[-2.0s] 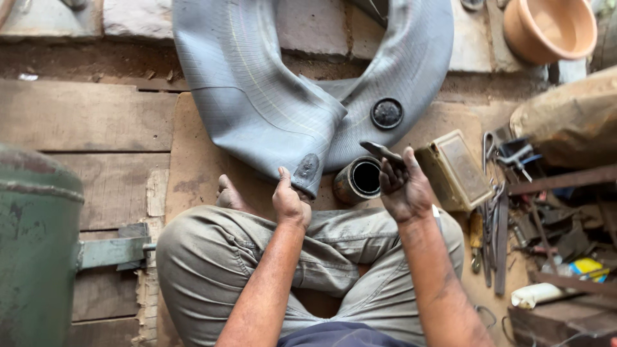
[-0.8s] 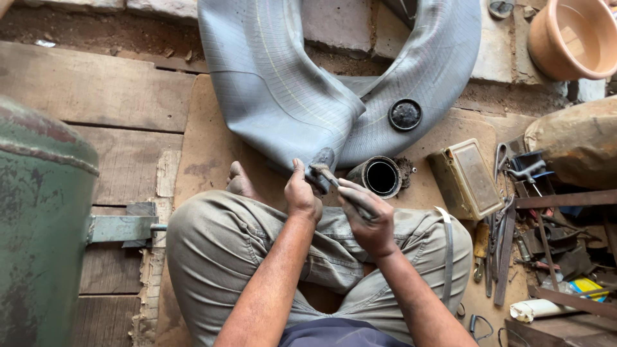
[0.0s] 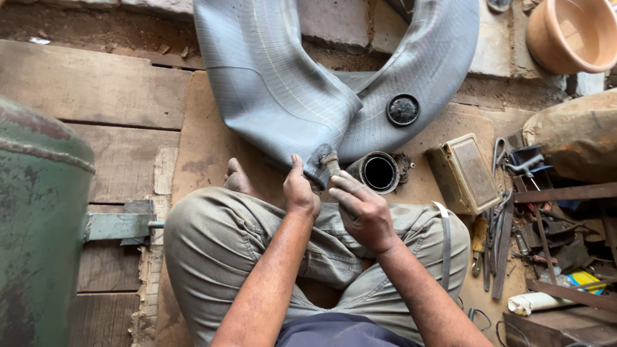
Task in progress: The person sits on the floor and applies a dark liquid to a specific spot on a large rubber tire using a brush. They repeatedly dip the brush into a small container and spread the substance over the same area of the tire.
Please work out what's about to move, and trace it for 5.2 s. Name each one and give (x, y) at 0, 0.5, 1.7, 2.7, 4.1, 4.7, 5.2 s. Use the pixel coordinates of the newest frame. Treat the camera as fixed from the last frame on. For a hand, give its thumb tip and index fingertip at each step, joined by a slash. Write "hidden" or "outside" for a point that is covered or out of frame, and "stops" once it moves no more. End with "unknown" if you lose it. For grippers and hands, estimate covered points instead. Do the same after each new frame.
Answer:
grey rubber inner tube: (290, 96) (289, 97) (291, 98) (291, 96) (291, 97) (279, 89) (318, 89)
small glue brush: (335, 173) (324, 179) (351, 172) (350, 165) (340, 176) (471, 181) (556, 257)
left hand: (291, 155)/(313, 154) (291, 156)/(314, 157) (291, 156)/(312, 153) (292, 157)/(311, 154) (291, 158)/(310, 157) (279, 157)/(294, 154) (292, 152)/(308, 150)
right hand: (339, 200)/(331, 191) (336, 201)/(324, 201) (350, 181)/(346, 174) (348, 177)/(343, 169) (346, 186)/(342, 174) (500, 187)/(494, 182) (557, 253)/(558, 250)

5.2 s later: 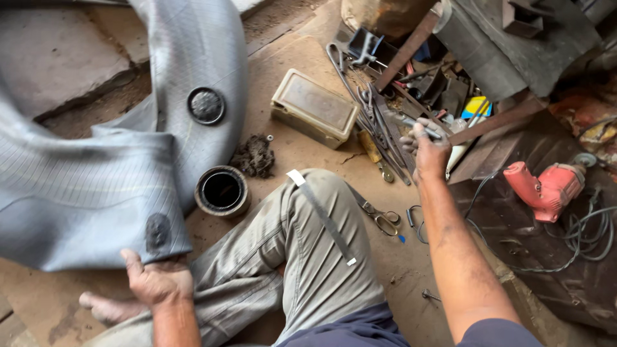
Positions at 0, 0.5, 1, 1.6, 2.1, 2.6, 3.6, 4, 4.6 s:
grey rubber inner tube: (87, 178) (100, 179) (80, 192) (78, 198) (87, 195) (85, 197) (89, 194) (76, 181) (76, 177)
small glue brush: (421, 128) (441, 113) hidden hidden hidden hidden hidden hidden hidden
small metal glue can: (222, 192) (222, 192) (222, 192) (222, 192) (222, 192) (222, 192) (222, 192) (210, 192) (423, 120)
round can lid: (205, 105) (205, 105) (205, 105) (190, 120) (204, 192) (200, 209) (200, 209) (200, 188) (427, 114)
left hand: (120, 255)/(146, 229) (126, 252)/(147, 230) (127, 252)/(148, 226) (121, 260)/(143, 237) (113, 261)/(141, 236) (114, 264)/(140, 240) (121, 262)/(144, 234) (105, 257)/(140, 233) (97, 263)/(129, 235)
right hand: (418, 125)/(420, 120) (448, 110)/(449, 104) (353, 109)/(351, 102) (195, 141)/(156, 99) (213, 215)/(207, 176) (100, 154)/(108, 78) (161, 188)/(174, 129) (205, 209)/(198, 139) (405, 137)/(430, 88)

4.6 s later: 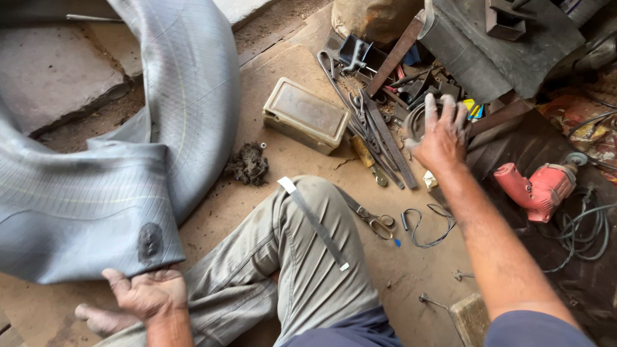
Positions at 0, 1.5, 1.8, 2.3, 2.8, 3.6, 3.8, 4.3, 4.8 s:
grey rubber inner tube: (82, 188) (97, 180) (85, 198) (77, 212) stops
small metal glue can: (424, 125) (410, 68) stops
round can lid: (427, 120) (422, 47) (422, 47) hidden hidden hidden hidden hidden hidden
dark rubber patch strip with white ends: (314, 224) (314, 224) (314, 224) (271, 221) (170, 310) (174, 309) stops
left hand: (102, 274)/(133, 244) (125, 255)/(108, 265) (135, 263)/(153, 255) (146, 286)/(157, 277) (154, 301)/(159, 296) (163, 290)/(166, 288) (163, 288)/(167, 287) (169, 289)/(174, 286) (173, 289)/(176, 284)
right hand: (406, 142)/(430, 94) (398, 91)/(410, 72) (305, 196)/(307, 184) (267, 229)/(269, 215) (178, 317)/(178, 300) (183, 316)/(171, 310) (186, 311)/(174, 304) (182, 312)/(173, 311) (176, 320)/(169, 316)

